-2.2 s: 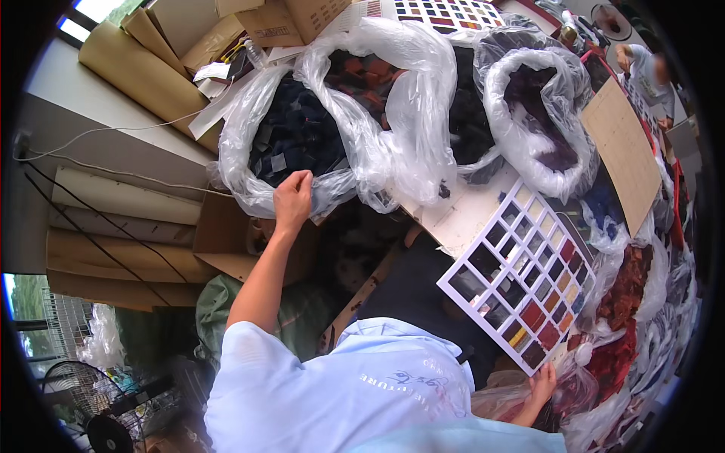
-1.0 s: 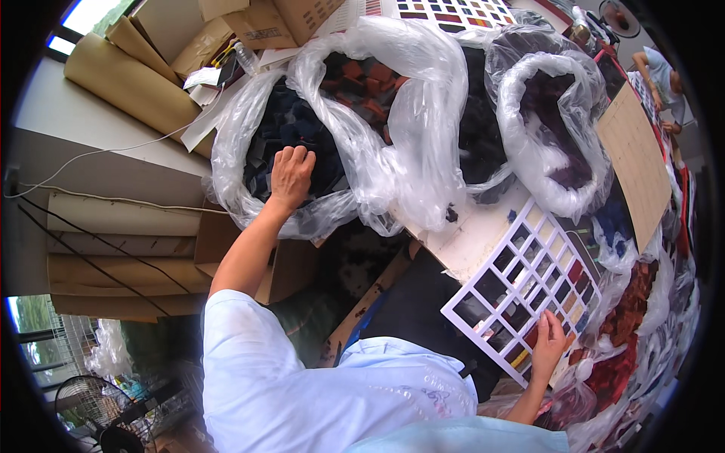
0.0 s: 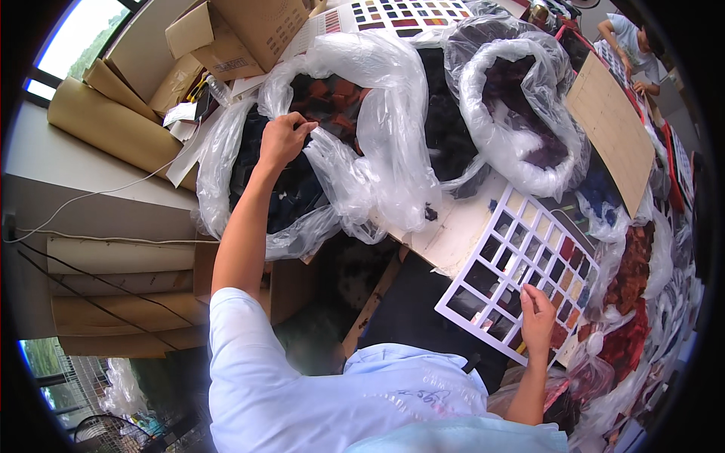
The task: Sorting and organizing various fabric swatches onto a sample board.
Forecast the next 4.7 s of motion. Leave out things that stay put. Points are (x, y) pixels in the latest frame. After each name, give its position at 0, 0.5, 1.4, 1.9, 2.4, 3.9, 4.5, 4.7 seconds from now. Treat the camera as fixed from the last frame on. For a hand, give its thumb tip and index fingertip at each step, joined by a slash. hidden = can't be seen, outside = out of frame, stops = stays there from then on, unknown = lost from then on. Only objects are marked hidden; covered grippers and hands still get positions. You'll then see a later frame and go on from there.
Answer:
navy fabric swatch: (299, 126) (382, 156) (523, 229) (544, 223) stops
rust fabric swatch: hidden hidden (549, 248) (548, 231) (547, 233) (553, 236) stops
black fabric swatch: hidden hidden hidden hidden hidden (433, 165) (428, 203) (410, 248)
purple fabric swatch: hidden hidden hidden hidden hidden hidden (469, 187) (477, 201)
left hand: (313, 126)/(306, 125) (303, 99)/(300, 102) (528, 222)/(528, 207) (531, 224)/(542, 213) (526, 227)/(528, 223) (425, 181)/(420, 168) (421, 212)/(416, 206) (405, 245)/(402, 243)
right hand: (526, 293)/(526, 288) (517, 297)/(517, 288) (547, 245)/(546, 241) (545, 229)/(551, 227) (541, 241)/(546, 228) (519, 92)/(519, 80) (489, 192)/(487, 191) (431, 252)/(433, 250)

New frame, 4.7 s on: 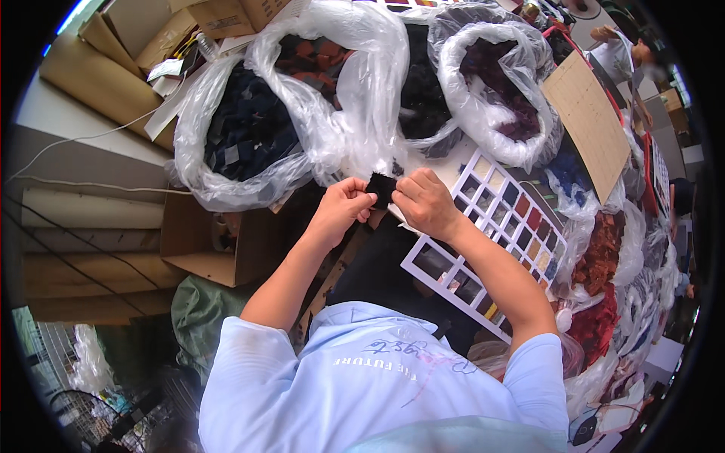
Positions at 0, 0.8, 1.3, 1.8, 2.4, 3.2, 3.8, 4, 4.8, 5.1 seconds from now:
black fabric swatch: (381, 189) (348, 211) (497, 207) (501, 213) stops
purple fabric swatch: (448, 156) (472, 209) (507, 216) (500, 220) (513, 226) stops
blue fabric swatch: hidden hidden hidden hidden hidden (565, 178) (413, 212) (289, 228) (416, 205) (488, 227)
orange-brown fabric swatch: hidden hidden hidden hidden hidden (610, 248) (473, 255) (362, 254) (525, 244) (510, 244)
left hand: (375, 194)/(373, 193) (340, 217)/(336, 213) (484, 200)/(481, 188) (481, 215)/(478, 206) (555, 177)/(545, 164) (558, 178)/(560, 172) (395, 203)/(388, 199) (285, 233)/(282, 226) (405, 207)/(401, 202) (482, 223)/(477, 218)
right hand: (401, 202)/(403, 199) (476, 221)/(479, 218) (504, 219)/(510, 218) (497, 221)/(502, 226) (560, 233)/(561, 234) (603, 246)/(607, 243) (431, 221)/(435, 222) (370, 242)/(375, 241) (514, 251)/(515, 248) (498, 246)/(500, 245)

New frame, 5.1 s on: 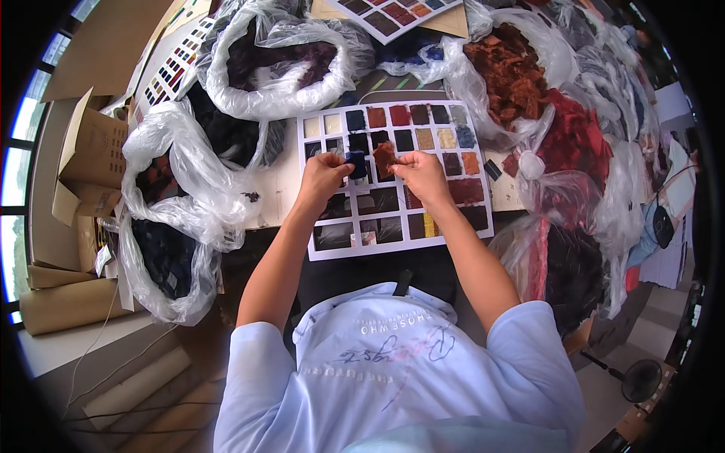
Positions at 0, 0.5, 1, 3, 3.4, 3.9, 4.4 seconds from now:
large red fabric swatch: hidden hidden hidden (485, 287) (509, 279) (515, 283) (520, 219)
left hand: (354, 166)/(348, 166) (353, 177)/(347, 170) (355, 176)/(355, 173) (483, 282)/(483, 278) (496, 280)/(500, 278) (504, 274)/(508, 270) (512, 209)/(513, 208)
right hand: (393, 167)/(396, 164) (390, 174)/(388, 170) (386, 175)/(384, 170) (491, 295)/(495, 288) (535, 290)/(533, 293) (554, 255)/(557, 256) (548, 258)/(549, 259)

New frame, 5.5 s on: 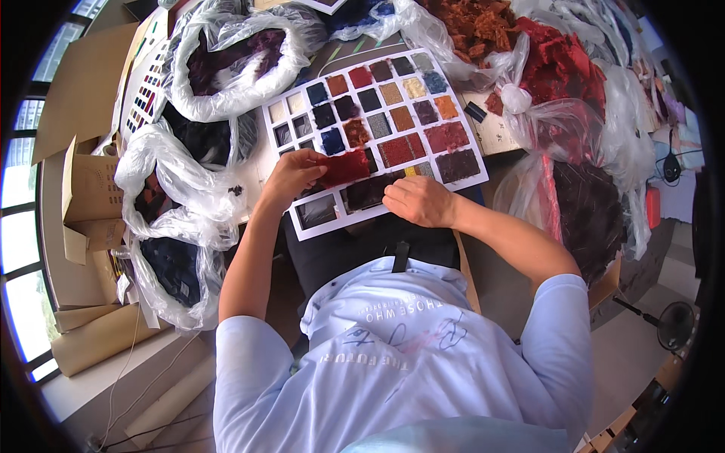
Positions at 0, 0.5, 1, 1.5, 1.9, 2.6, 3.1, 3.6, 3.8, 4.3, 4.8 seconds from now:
white swatch sample board: (372, 136) (372, 136) (372, 136) (372, 136) (372, 136) (386, 155) (556, 125) (617, 107) (615, 103) (628, 76) hidden
white swatch sample board: outside outside outside outside outside outside outside outside outside outside (373, 71)
large red fabric swatch: (343, 168) (353, 163) (355, 164) (360, 166) (357, 165) (390, 180) (390, 180) hidden hidden hidden hidden
large dark brown fabric swatch: (372, 191) (373, 194) (372, 204) (376, 219) (393, 206) (393, 206) (393, 206) hidden hidden hidden hidden
left hand: (325, 168)/(328, 162) (330, 159)/(331, 152) (334, 174)/(337, 161) (340, 179)/(348, 168) (339, 176)/(344, 167) (328, 231)/(330, 211) (388, 223)/(392, 212) (341, 46)/(344, 49) (327, 14)/(328, 19) (317, 40)/(319, 44) (347, 198)/(355, 198)
right hand: (396, 205)/(400, 202) (389, 208)/(393, 205) (380, 201)/(362, 196) (363, 205)/(354, 199) (366, 188)/(359, 172) (431, 209)/(433, 194) (591, 200)/(598, 174) (643, 153)/(636, 150) (633, 156)/(627, 160) (437, 74)/(431, 69) (483, 112)/(479, 82)

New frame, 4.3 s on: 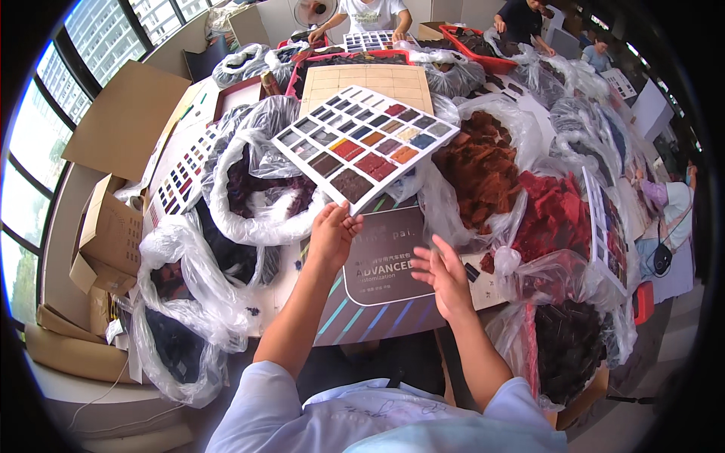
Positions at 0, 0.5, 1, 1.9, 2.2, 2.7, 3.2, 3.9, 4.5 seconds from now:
white swatch sample board: (362, 140) (384, 233) (397, 277) (392, 283) (381, 288) (368, 292) stops
navy fabric swatch: hidden hidden hidden hidden hidden (295, 310) (242, 301) (321, 253) (338, 247)
rust fabric swatch: hidden hidden hidden (167, 277) (179, 279) (337, 315) (360, 259) (358, 244) (357, 246)
left hand: (344, 201)/(345, 206) (350, 345)/(356, 344) (194, 350)/(198, 351) (173, 281)/(169, 280) (179, 281)/(181, 280) (303, 308)/(306, 299) (241, 300)/(241, 295) (319, 253)/(316, 248) (336, 248)/(338, 240)
right hand: (439, 250)/(435, 239) (472, 283)/(474, 252) (478, 283)/(473, 264) (459, 278)/(459, 271) (409, 299)/(407, 293) (335, 299)/(334, 300) (365, 251)/(364, 249) (360, 234)/(365, 234) (359, 240)/(360, 235)

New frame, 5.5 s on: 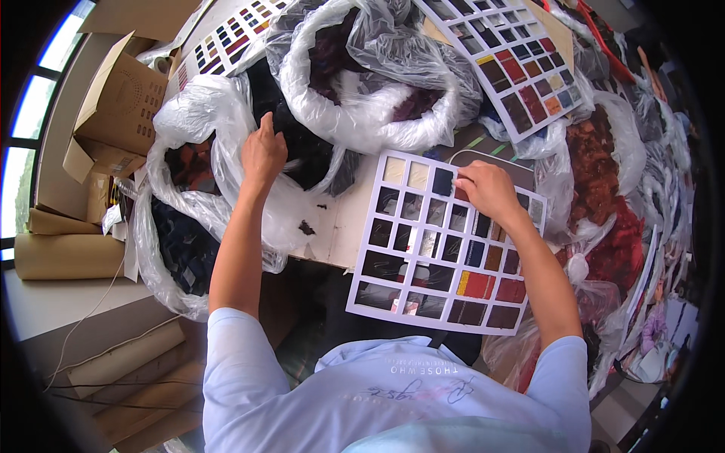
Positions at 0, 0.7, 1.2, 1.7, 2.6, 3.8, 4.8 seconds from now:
black fabric swatch: hidden (305, 195) (319, 235) (319, 237) (316, 308) (313, 325) (280, 300)
purple fabric swatch: hidden (414, 113) (412, 116) (417, 112) (313, 290) (313, 307) (290, 291)
left hand: (277, 136)/(266, 114) (298, 204)/(284, 185) (311, 240)/(298, 222) (312, 243)/(300, 227) (307, 297)/(307, 297) (307, 318)/(310, 317) (280, 302)/(273, 294)
right hand: (456, 181)/(459, 175) (430, 106)/(424, 105) (421, 127)/(425, 124) (412, 118)/(424, 98) (325, 295)/(325, 287) (320, 303)/(319, 299) (300, 291)/(303, 286)

